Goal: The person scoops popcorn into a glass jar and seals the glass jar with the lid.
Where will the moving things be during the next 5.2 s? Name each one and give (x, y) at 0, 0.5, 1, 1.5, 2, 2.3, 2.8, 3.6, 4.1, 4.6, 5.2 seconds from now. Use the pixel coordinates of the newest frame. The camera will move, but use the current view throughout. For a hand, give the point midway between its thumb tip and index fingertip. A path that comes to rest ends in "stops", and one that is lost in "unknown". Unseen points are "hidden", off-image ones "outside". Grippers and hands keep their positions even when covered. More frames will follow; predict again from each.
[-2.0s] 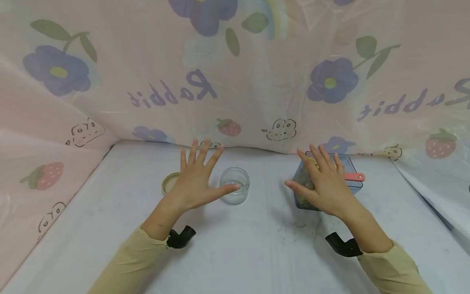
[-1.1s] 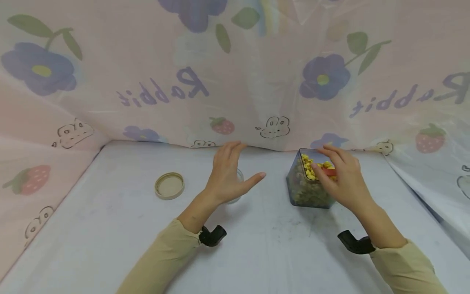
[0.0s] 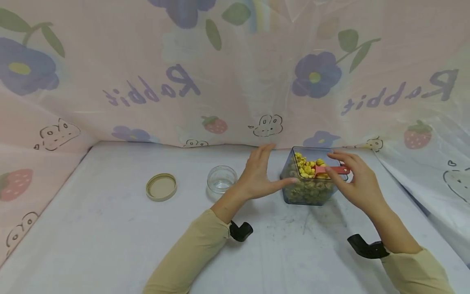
left hand: (288, 161) (298, 163) (303, 164) stops
right hand: (331, 163) (333, 168) (336, 170) (335, 170) (335, 170) (336, 168) (339, 166) (349, 165) (355, 164) stops

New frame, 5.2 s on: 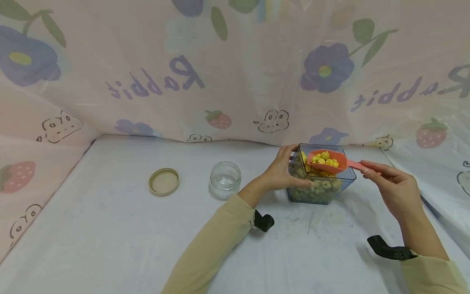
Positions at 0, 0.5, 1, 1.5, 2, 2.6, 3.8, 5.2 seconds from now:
pink plastic scoop: (338, 163) (338, 162) (337, 161) (338, 158) (339, 157) (338, 155) (310, 154) (274, 160)
right hand: (367, 166) (366, 167) (367, 164) (370, 162) (372, 159) (371, 158) (341, 155) (304, 158)

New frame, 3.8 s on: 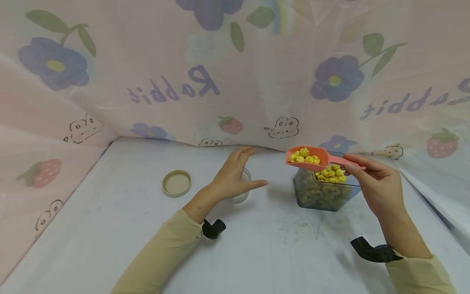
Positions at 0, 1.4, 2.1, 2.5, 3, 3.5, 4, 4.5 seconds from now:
pink plastic scoop: (320, 159) (285, 164) (275, 165) (273, 166) (270, 170) (266, 172) (263, 175) (262, 175)
left hand: (264, 166) (238, 176) (237, 180) stops
right hand: (351, 161) (314, 163) (303, 167) (301, 168) (296, 172) (290, 175) (286, 177) (286, 176)

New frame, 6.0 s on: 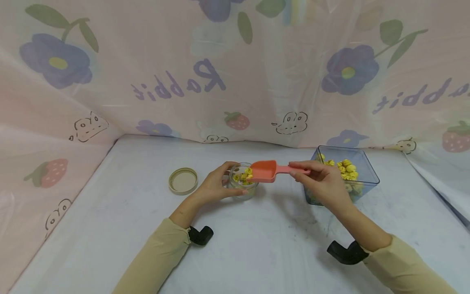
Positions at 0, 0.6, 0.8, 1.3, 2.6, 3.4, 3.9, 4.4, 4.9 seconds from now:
pink plastic scoop: (272, 171) (273, 169) (275, 169) (280, 164) (310, 155) (332, 155) (345, 156) (353, 159) (358, 159)
left hand: (245, 179) (245, 179) (245, 179) (246, 177) (271, 163) (292, 162) (307, 162) (318, 165) (327, 163)
right hand: (294, 170) (296, 169) (299, 169) (306, 165) (341, 161) (366, 164) (379, 166) (386, 169) (392, 166)

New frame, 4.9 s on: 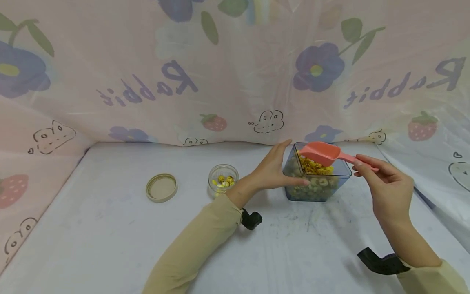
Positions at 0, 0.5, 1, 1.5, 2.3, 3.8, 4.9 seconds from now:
pink plastic scoop: (330, 154) (333, 154) (339, 157) (342, 160) (338, 157) (325, 162) (327, 161)
right hand: (361, 160) (361, 158) (368, 157) (368, 155) (361, 154) (347, 161) (352, 161)

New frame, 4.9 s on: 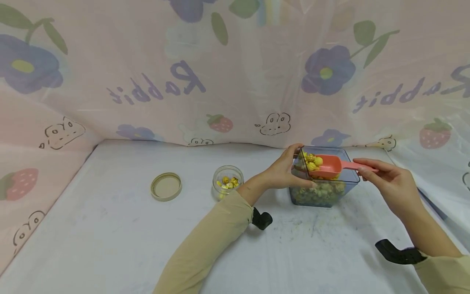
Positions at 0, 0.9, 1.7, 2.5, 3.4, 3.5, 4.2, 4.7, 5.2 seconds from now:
pink plastic scoop: (334, 166) (339, 163) (341, 162) (336, 156) (308, 152) (305, 152) (287, 153) (275, 157) (269, 160)
left hand: (313, 163) (312, 163) (310, 162) (296, 159) (273, 157) (270, 157) (247, 160) (237, 163) (232, 168)
right hand: (361, 166) (368, 165) (371, 165) (365, 159) (335, 153) (333, 153) (313, 153) (302, 156) (296, 159)

